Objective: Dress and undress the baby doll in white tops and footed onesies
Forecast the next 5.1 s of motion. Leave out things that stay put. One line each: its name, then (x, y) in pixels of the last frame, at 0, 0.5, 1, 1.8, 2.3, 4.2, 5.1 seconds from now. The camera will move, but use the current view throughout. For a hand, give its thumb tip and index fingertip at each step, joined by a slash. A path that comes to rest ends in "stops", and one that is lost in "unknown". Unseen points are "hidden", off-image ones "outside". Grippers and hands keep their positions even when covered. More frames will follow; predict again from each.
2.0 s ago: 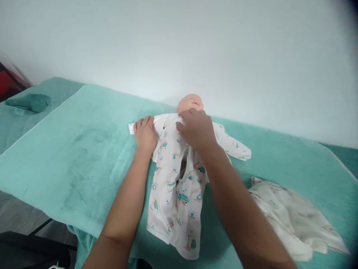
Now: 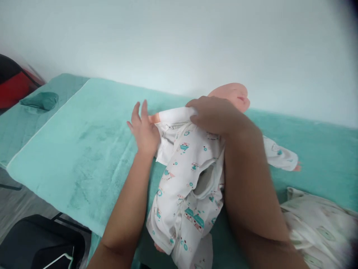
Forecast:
baby doll: (204, 146) (204, 140) (205, 141) (196, 130) (182, 135) (191, 137) (189, 142)
white baby pants with teal print: (187, 191) (190, 193) (204, 200) (204, 200) (204, 200) (183, 193) (174, 207)
white baby top with teal print: (167, 143) (166, 143) (231, 160) (226, 159) hidden (232, 157) (232, 157)
left hand: (149, 125)/(145, 101) (154, 125)/(156, 111) (169, 123)/(172, 113) (240, 135)/(242, 122) (218, 119)/(223, 109) (182, 136)/(172, 125) (175, 164)/(165, 157)
right hand: (197, 118)/(188, 112) (215, 113)/(205, 105) (244, 139)/(248, 124) (259, 141)/(256, 127) unknown

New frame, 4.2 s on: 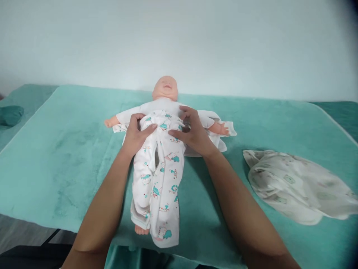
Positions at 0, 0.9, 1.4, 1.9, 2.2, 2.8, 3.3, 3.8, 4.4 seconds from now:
white baby pants with teal print: (159, 172) (157, 185) (161, 181) (160, 189) (163, 184) (168, 197) (177, 262) outside (129, 225)
left hand: (155, 126)/(146, 119) (152, 151)/(144, 148) (145, 152)/(143, 152) (147, 177)/(141, 174) (148, 180)/(145, 168) (153, 221)/(147, 193) outside unknown

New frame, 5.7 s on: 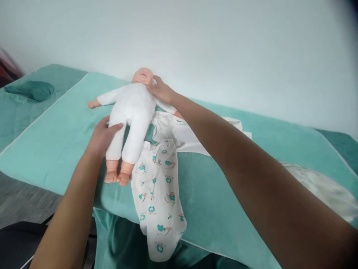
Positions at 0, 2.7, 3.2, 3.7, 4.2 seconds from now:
baby doll: (134, 106) (145, 109) stops
white baby pants with teal print: (158, 194) hidden outside stops
cream baby top with pale print: (322, 188) (322, 188) (322, 188) (316, 192) outside

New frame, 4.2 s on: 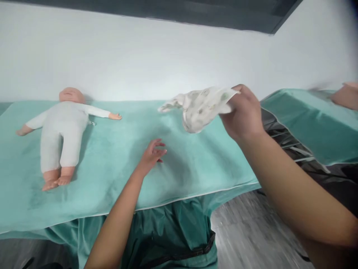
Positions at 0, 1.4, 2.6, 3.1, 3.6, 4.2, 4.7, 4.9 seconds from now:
cream baby top with pale print: (202, 106) (138, 158) (153, 163) (146, 162) (136, 134) (142, 141) (143, 148) (141, 137)
cream baby pants with pale print: hidden (172, 157) (217, 155) stops
left hand: (166, 151)/(161, 141) (112, 158)/(112, 155) (148, 154)/(159, 147) (137, 138)/(142, 130) (95, 127)/(100, 117) (90, 122)/(94, 118) (126, 138)/(130, 132) (123, 132)/(125, 120)
right hand: (217, 99)/(224, 103) (177, 166)/(177, 160) (204, 152)/(196, 144) (150, 143)/(150, 145) (157, 115)/(151, 114) (174, 116)/(165, 115) (147, 132)/(145, 128) (151, 128)/(147, 118)

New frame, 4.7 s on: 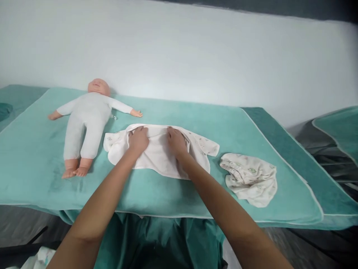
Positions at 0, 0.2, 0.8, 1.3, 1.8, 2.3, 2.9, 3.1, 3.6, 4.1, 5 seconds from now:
cream baby top with pale print: (159, 149) (159, 138) (160, 133) (158, 133) (159, 135) (161, 136) (162, 135) (161, 136) (159, 135) (158, 135) (162, 139)
left hand: (145, 137)/(150, 130) (143, 129)/(147, 117) (152, 124)/(152, 119) (148, 150)/(144, 156) (117, 134)/(117, 130) (116, 137)/(120, 131) (118, 138)/(122, 129) (117, 138)/(118, 126) (123, 136)/(124, 131) (137, 143)/(132, 152) (92, 133)/(88, 123)
right hand: (168, 134)/(166, 129) (174, 130)/(170, 118) (167, 124)/(168, 117) (165, 157)/(160, 145) (205, 135)/(209, 133) (214, 134)/(214, 127) (206, 134)/(204, 132) (207, 135)/(206, 130) (165, 134)/(166, 125) (154, 141)/(156, 130) (126, 131)/(125, 129)

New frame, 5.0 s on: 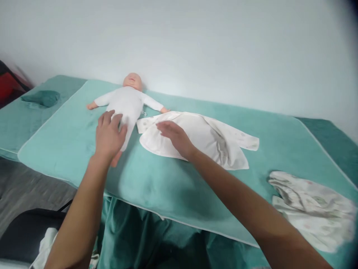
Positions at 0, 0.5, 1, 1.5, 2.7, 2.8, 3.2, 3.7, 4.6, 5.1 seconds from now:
baby doll: (125, 105) (127, 107) (159, 101) (195, 130) (203, 132) (203, 133) (204, 131) (199, 132) (193, 131) (204, 131)
cream baby top with pale print: (196, 138) (196, 138) (196, 138) (196, 138) (171, 141) (170, 141) (170, 142) (169, 138) (186, 130) (209, 143)
left hand: (126, 126)/(123, 115) (115, 106)/(117, 105) unknown
right hand: (160, 128)/(157, 125) (130, 83)/(135, 90) (161, 69)/(164, 74) (203, 103)/(211, 95) (173, 116)/(174, 115) (174, 116)/(176, 117) (175, 117)/(173, 114) (225, 124)/(224, 123) (208, 125)/(211, 117) (242, 132)/(241, 127)

